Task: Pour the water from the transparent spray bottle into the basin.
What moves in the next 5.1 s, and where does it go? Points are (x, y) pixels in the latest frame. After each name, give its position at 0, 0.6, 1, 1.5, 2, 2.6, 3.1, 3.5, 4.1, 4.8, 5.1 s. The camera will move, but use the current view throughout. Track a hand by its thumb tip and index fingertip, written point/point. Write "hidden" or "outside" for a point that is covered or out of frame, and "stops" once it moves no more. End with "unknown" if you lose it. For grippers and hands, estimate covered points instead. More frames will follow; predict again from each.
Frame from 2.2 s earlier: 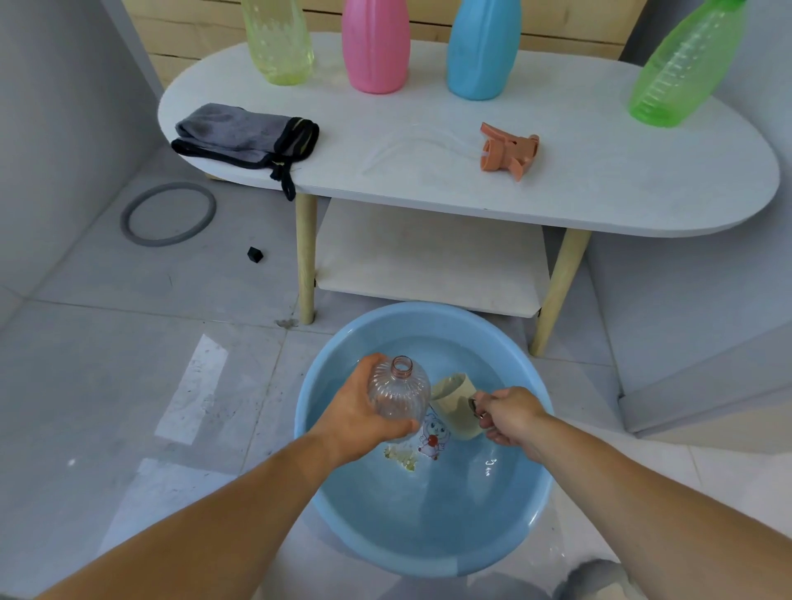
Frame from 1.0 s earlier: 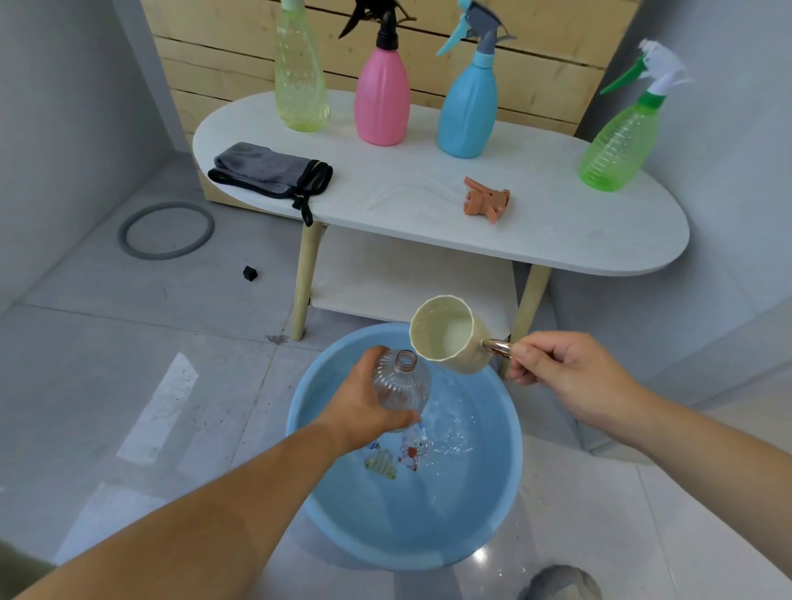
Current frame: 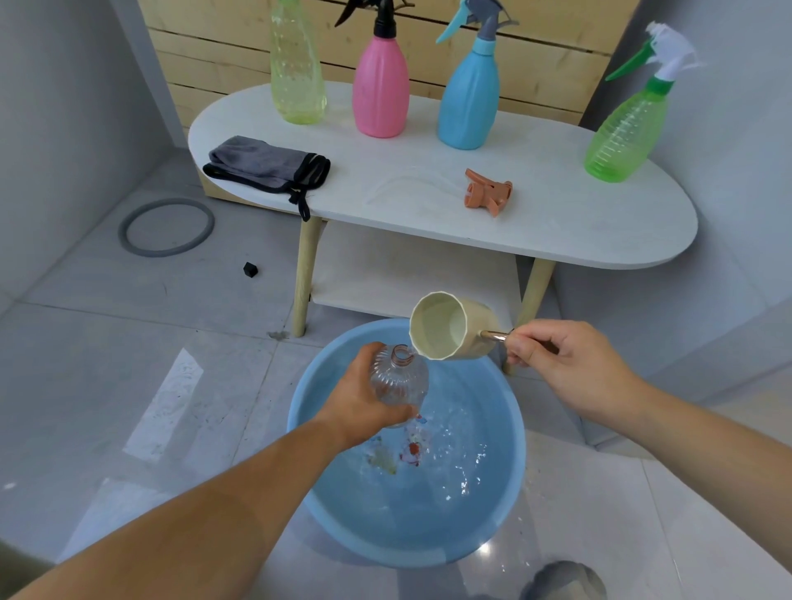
cream mug with metal handle: (453, 327) (452, 324) (450, 321) (451, 321) (451, 317) (450, 313) (448, 311) (446, 308) (450, 347) (447, 424) (447, 423)
right hand: (506, 338)/(505, 358) (503, 337)/(504, 356) (502, 337)/(498, 351) (500, 337)/(498, 347) (502, 335)/(494, 344) (500, 338)/(495, 348) (499, 341)/(494, 351) (492, 347)/(494, 351) (481, 352)/(484, 382) (467, 406)/(467, 423) (466, 404)/(469, 421)

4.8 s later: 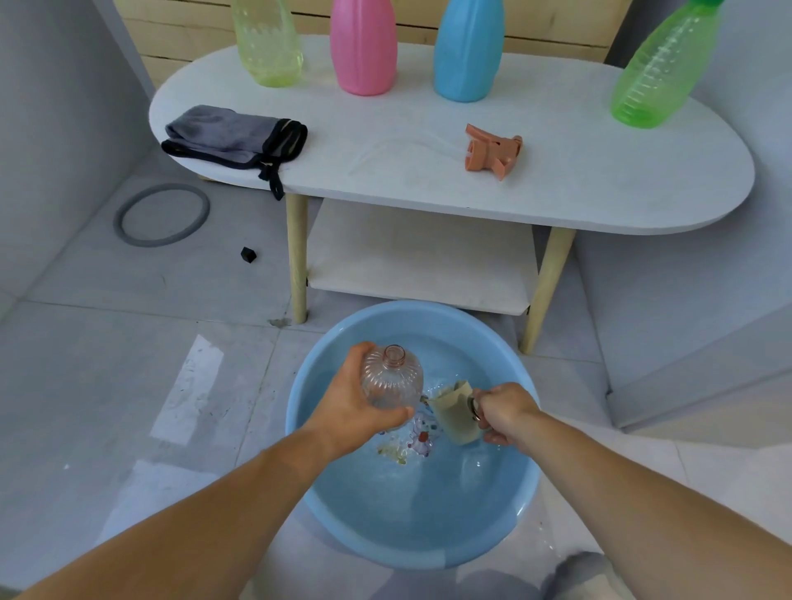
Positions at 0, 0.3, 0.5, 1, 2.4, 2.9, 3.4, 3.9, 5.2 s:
cream mug with metal handle: (457, 413) (457, 412) (454, 410) (456, 356) (447, 314) (446, 310) (447, 307) stops
right hand: (478, 393)/(479, 412) (478, 391)/(481, 410) (471, 390)/(474, 411) (496, 360)/(499, 387) (503, 325)/(502, 347) (500, 324)/(498, 340) (497, 327)/(498, 342) (492, 330)/(497, 345) (487, 327)/(488, 340)

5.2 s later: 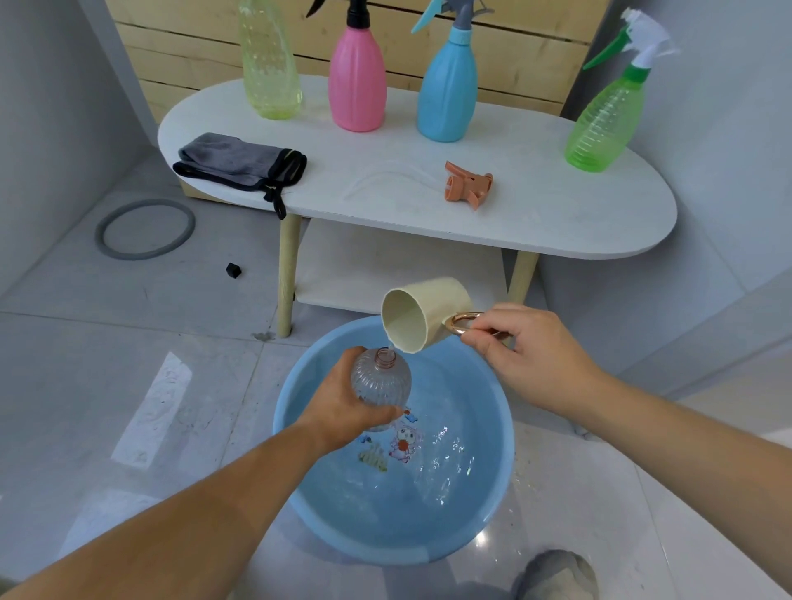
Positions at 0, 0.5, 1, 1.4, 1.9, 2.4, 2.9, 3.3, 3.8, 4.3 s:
transparent ribbed bottle: (381, 382) (379, 382) (381, 384) (389, 353) (442, 282) (471, 269) (466, 273) (430, 280) (414, 259) (401, 240)
cream mug with metal handle: (426, 313) (451, 329) (445, 316) (475, 317) (586, 188) (580, 195) (597, 174) stops
orange spray head with tube: (468, 186) (468, 186) (468, 186) (468, 186) (468, 186) (468, 186) (468, 186) (460, 186) (566, 80) (626, 58)
left hand: (400, 409)/(374, 352) (397, 410)/(371, 352) (397, 411)/(374, 354) (408, 385)/(384, 324) (465, 315)/(446, 242) (489, 305)/(476, 231) (481, 309)/(471, 234) (447, 316)/(430, 240) (439, 290)/(416, 225) (425, 274)/(400, 204)
right hand: (464, 333)/(465, 344) (470, 359)/(472, 362) (476, 371)/(489, 369) (523, 300)/(526, 316) (680, 168)/(666, 196) (655, 178)/(637, 195) (581, 92)/(577, 110) (446, 196)/(454, 166) (536, 108)/(551, 86) (600, 125)/(600, 91)

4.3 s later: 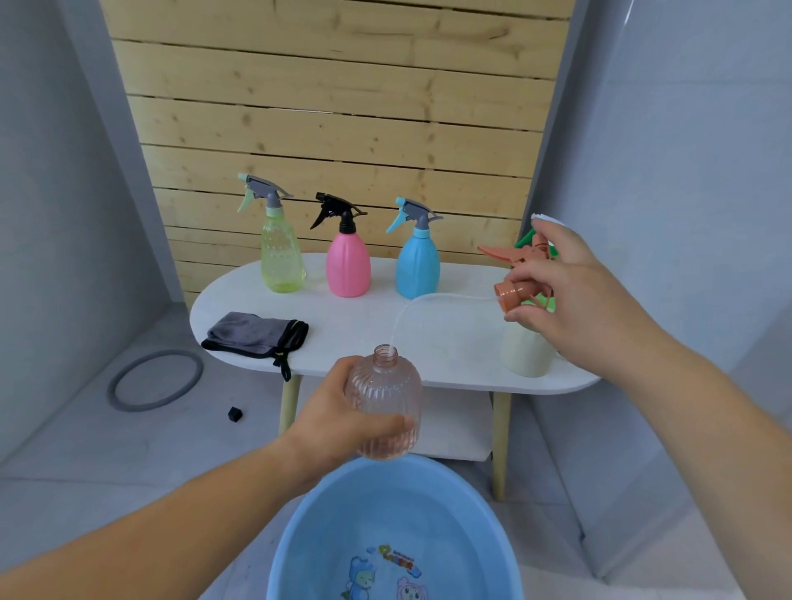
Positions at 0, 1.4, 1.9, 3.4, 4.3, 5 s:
transparent ribbed bottle: (384, 401) (414, 334) (414, 334) (416, 336) (460, 291) (476, 285)
orange spray head with tube: (522, 272) (405, 268) (407, 263) (411, 266) (467, 225) (482, 228)
left hand: (405, 430)/(381, 370) (428, 340)/(408, 300) (428, 346)/(398, 300) (425, 347)/(401, 302) (481, 301)/(445, 261) (498, 290)/(461, 259)
right hand: (513, 316)/(507, 297) (414, 289)/(389, 239) (403, 288)/(397, 233) (414, 295)/(405, 238) (470, 246)/(475, 242) (503, 245)/(492, 230)

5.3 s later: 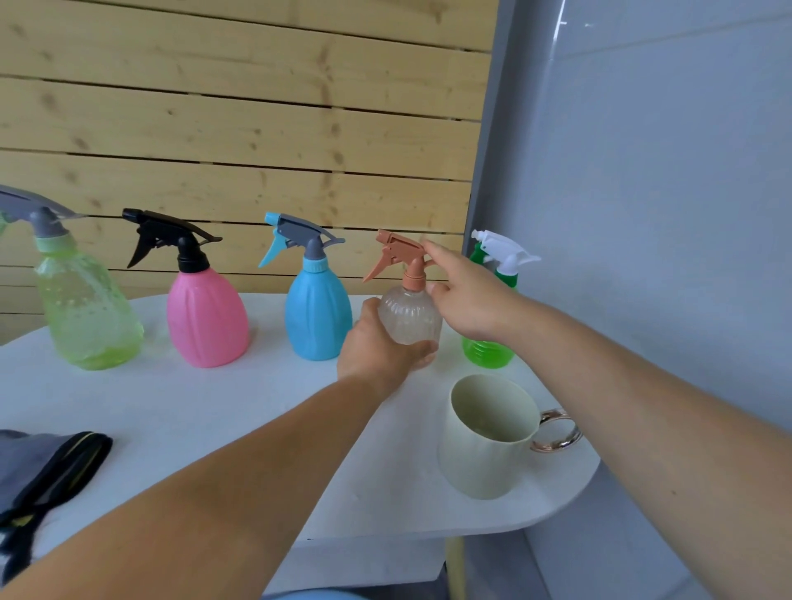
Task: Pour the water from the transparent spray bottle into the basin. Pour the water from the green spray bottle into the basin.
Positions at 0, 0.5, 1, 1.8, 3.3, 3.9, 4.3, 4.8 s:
cream mug with metal handle: (489, 435) (489, 435) (489, 435) (489, 435) (489, 435) (489, 435) (489, 435) (473, 423)
green ribbed bottle: (489, 341) (489, 341) (513, 293) outside outside outside outside outside
white and green spray head: (502, 252) (502, 252) (529, 202) (286, 477) (405, 380) (338, 442) (333, 455) (333, 455)
left hand: (437, 342)/(380, 299) (464, 310)/(443, 332) (485, 303)/(459, 274) outside outside/(130, 594) outside outside outside
right hand: (432, 277)/(421, 244) (519, 244)/(528, 224) (542, 217)/(547, 209) (250, 548)/(257, 503) (364, 392)/(414, 370) (304, 449)/(367, 421) (457, 366)/(445, 378) (555, 419)/(548, 389)

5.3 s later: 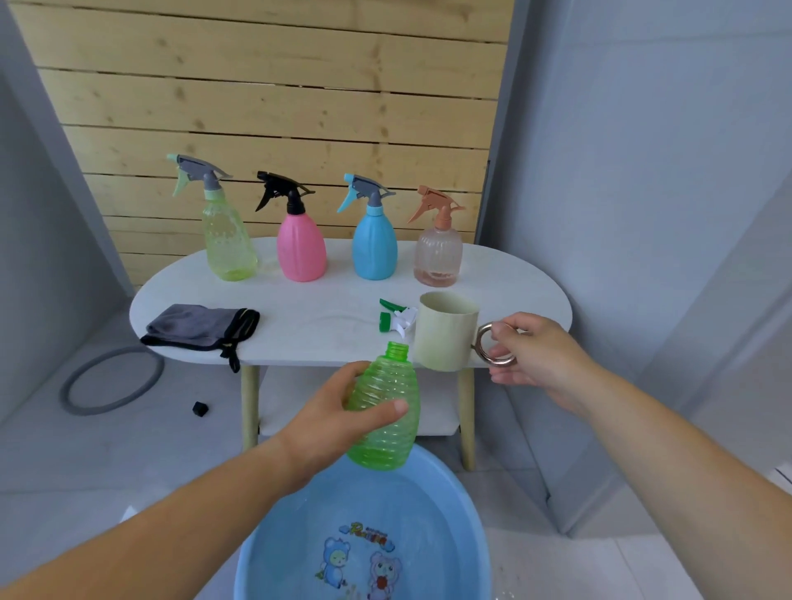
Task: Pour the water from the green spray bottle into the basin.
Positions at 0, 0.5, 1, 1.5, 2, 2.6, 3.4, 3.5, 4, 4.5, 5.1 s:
cream mug with metal handle: (444, 330) (413, 469) (389, 519) (383, 520) (377, 518) (362, 474) (308, 459) (289, 467) (269, 466) (269, 468) (277, 465)
green ribbed bottle: (384, 409) (349, 490) (342, 551) (338, 559) (333, 559) (314, 505) (327, 471) (329, 466) stops
left hand: (404, 408)/(391, 373) (369, 503)/(357, 458) (357, 569)/(340, 515) (353, 574)/(335, 526) (348, 573)/(331, 525) (330, 527)/(312, 476) (344, 506)/(337, 428) (346, 501)/(339, 425) (349, 495)/(339, 423) stops
right hand: (495, 328)/(491, 340) (453, 461)/(451, 471) (415, 516)/(421, 540) (407, 505)/(417, 526) (400, 501)/(411, 521) (413, 463)/(419, 484) (454, 371)/(448, 402) (449, 370)/(443, 400) (439, 369)/(434, 387) (443, 368)/(438, 387) (446, 365)/(439, 378)

